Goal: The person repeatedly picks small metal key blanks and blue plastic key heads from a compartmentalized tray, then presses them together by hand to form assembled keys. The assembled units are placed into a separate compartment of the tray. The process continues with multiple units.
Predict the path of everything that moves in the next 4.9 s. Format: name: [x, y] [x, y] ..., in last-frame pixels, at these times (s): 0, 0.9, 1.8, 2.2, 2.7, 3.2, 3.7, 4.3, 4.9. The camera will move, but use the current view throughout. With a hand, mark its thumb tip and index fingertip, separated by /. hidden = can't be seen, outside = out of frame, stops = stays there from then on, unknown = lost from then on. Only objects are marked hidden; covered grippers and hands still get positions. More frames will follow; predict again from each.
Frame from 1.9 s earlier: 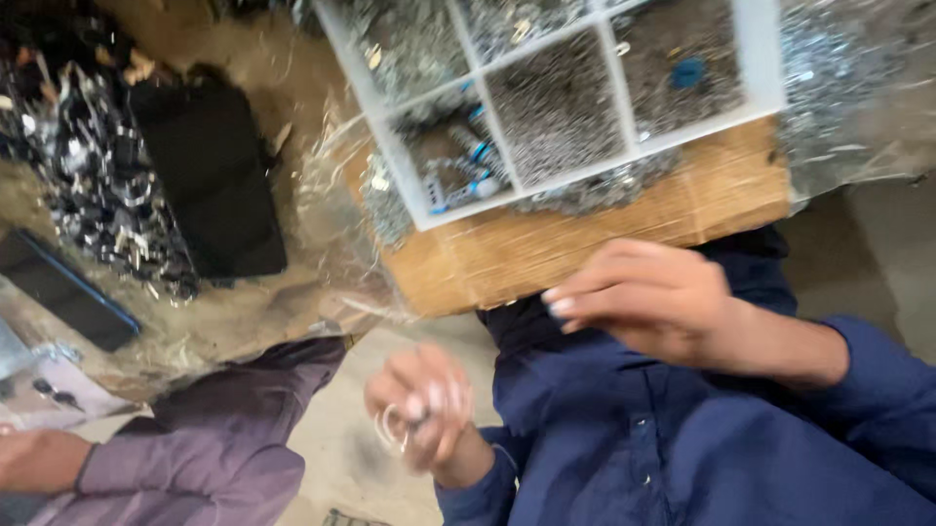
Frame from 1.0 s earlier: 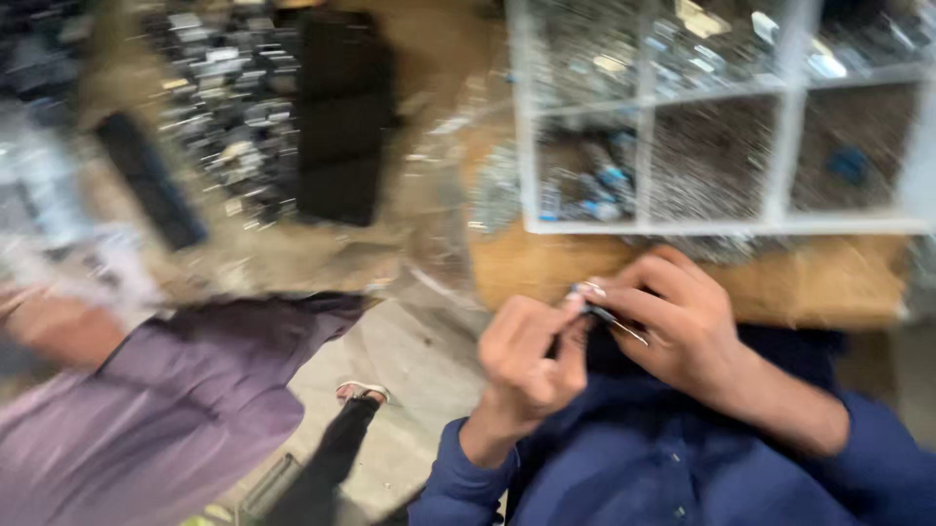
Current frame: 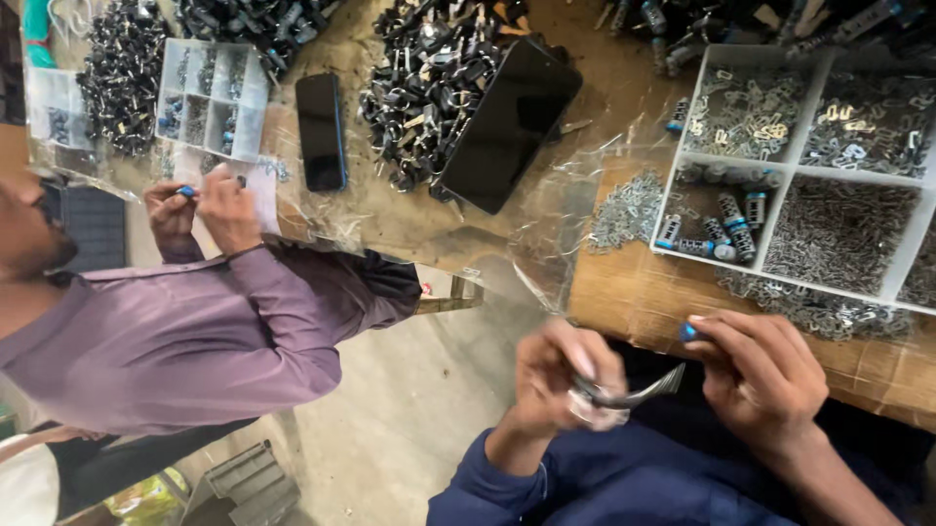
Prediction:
pair of black-headed keys on a ring: [607, 397] [616, 355] [649, 359] [638, 357] [654, 361] [632, 366] [691, 384] [760, 520] hidden
grey lock cylinder with blue cap: [690, 333] [682, 330] [685, 329] [684, 326] [674, 323] [705, 339] [758, 386] [822, 513] hidden
left hand: [581, 369]/[594, 360] [646, 342]/[638, 321] [655, 364]/[661, 338] [670, 340]/[661, 334] [673, 351]/[671, 345] [618, 372]/[624, 359] [730, 384]/[729, 380] [874, 470]/[860, 413] [773, 237]/[769, 214]
right hand: [698, 330]/[702, 320] [694, 337]/[695, 328] [699, 336]/[697, 326] [692, 335]/[694, 325] [692, 342]/[690, 322] [710, 334]/[717, 325] [761, 377]/[777, 375] [854, 523]/[902, 468] outside

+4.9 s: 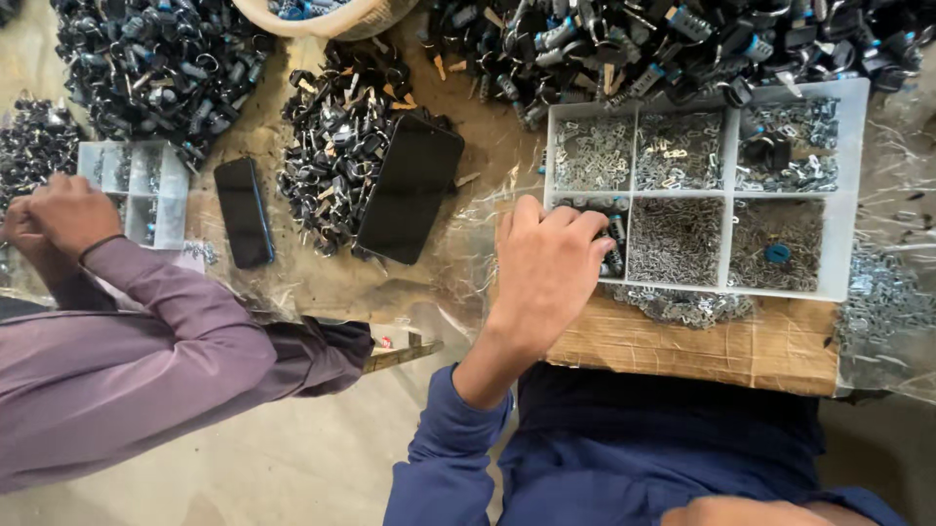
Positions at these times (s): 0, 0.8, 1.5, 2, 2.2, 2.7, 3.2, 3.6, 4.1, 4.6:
grey lock cylinder with blue cap: hidden [676, 290] [725, 214] [714, 223] [716, 224] [716, 211] [725, 205] [716, 229] [714, 228] [709, 232]
left hand: [610, 245]/[602, 228] [639, 319]/[668, 292] [694, 229]/[696, 220] [693, 224]/[686, 209] [692, 226]/[684, 213] [689, 235]/[691, 220] [693, 222]/[697, 208] [709, 225]/[699, 223] [701, 230]/[693, 223] [694, 237]/[691, 223]
right hand: [730, 518]/[716, 502] [711, 278]/[679, 240] [732, 237]/[731, 201] [715, 241]/[727, 208] [715, 242]/[728, 209] [722, 228]/[731, 191] [725, 233]/[740, 191] [716, 244]/[733, 214] [718, 243]/[729, 212] [713, 245]/[729, 225]

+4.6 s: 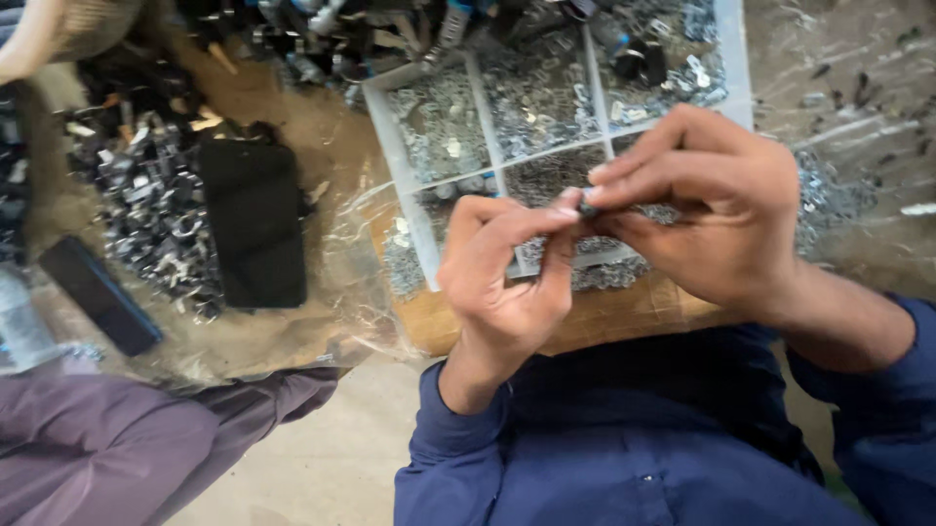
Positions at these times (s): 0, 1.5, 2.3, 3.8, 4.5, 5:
grey lock cylinder with blue cap: [588, 206] [640, 128] [615, 155] [600, 205] [612, 152] [596, 185]
left hand: [572, 218]/[559, 212] [596, 220]/[576, 178] [575, 229]/[573, 189] [582, 213]/[566, 207] [589, 184]/[582, 178] [582, 200]/[572, 193]
right hand: [598, 218]/[606, 196] [589, 151]/[587, 135] [633, 190]/[635, 143] [607, 214]/[607, 189] [620, 172]/[620, 121] [600, 198]/[594, 168]

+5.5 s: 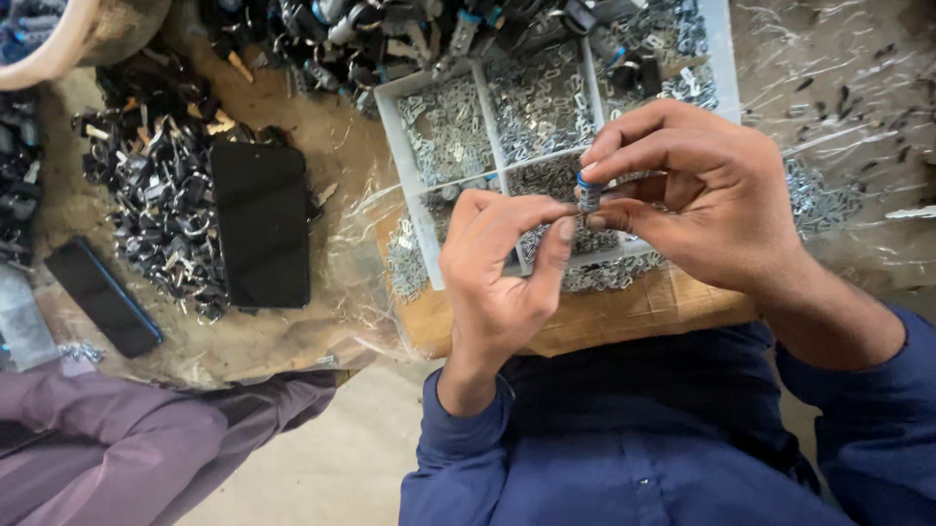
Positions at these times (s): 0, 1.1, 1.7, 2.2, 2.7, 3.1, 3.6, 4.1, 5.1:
grey lock cylinder with blue cap: [588, 193] [662, 104] [635, 111] [623, 90] [629, 82] [616, 91] [633, 61] hidden hidden
left hand: [567, 222]/[559, 211] [572, 213]/[558, 198] [531, 191]/[527, 153] [517, 203]/[530, 184] [535, 208]/[527, 182] outside outside outside [395, 229]/[428, 218]
right hand: [595, 206]/[593, 175] [592, 133]/[598, 116] [530, 144]/[540, 119] [624, 114]/[618, 53] [631, 115]/[625, 58] [622, 123]/[618, 73] [616, 93]/[619, 55] [624, 99]/[630, 69] [563, 116]/[573, 88]

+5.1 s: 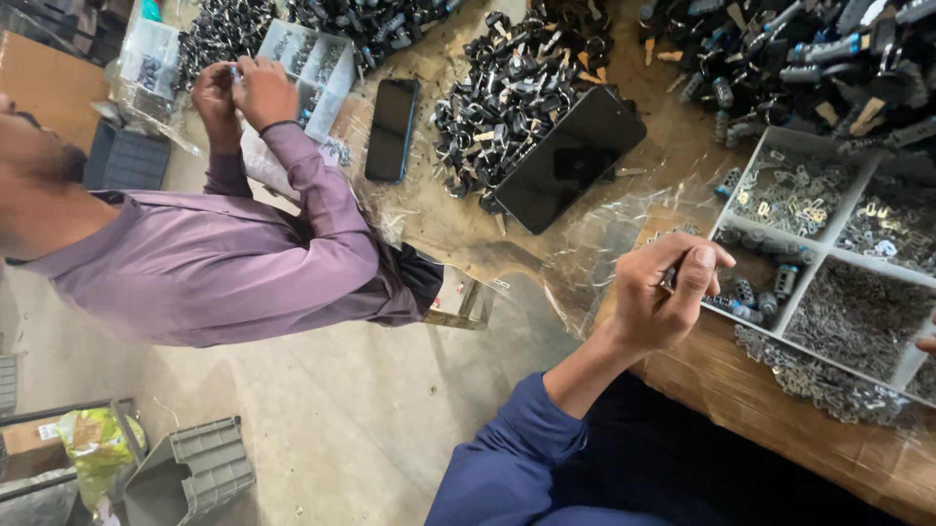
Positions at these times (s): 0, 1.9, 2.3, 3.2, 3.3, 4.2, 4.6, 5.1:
left hand: [705, 250]/[722, 264] outside outside outside outside [808, 509]/[843, 500] [842, 514]/[875, 484] [826, 515]/[856, 491]

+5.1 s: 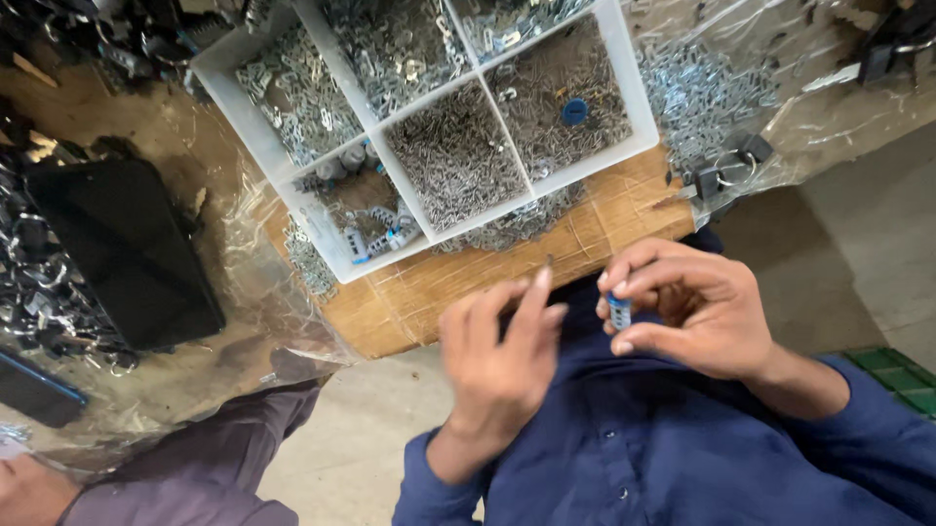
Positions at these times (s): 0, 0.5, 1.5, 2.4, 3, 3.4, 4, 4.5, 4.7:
grey lock cylinder with blue cap: [619, 310] [585, 310] [530, 348] [568, 348] [574, 328] [562, 317] [573, 337] [572, 376] [603, 305]
left hand: [553, 296]/[543, 267] [480, 324]/[472, 325] [506, 372]/[497, 365] [447, 313]/[374, 278] [475, 313]/[419, 280] [467, 331]/[468, 317] [555, 349]/[569, 330] [560, 358]/[563, 331] [557, 301]/[548, 271]
right hand: [624, 343]/[619, 300] [592, 336]/[586, 292] [547, 368]/[518, 334] [577, 363]/[553, 329] [584, 345]/[564, 308] [575, 336]/[556, 294] [580, 356]/[566, 322] [582, 383]/[564, 352] [603, 334]/[593, 289]

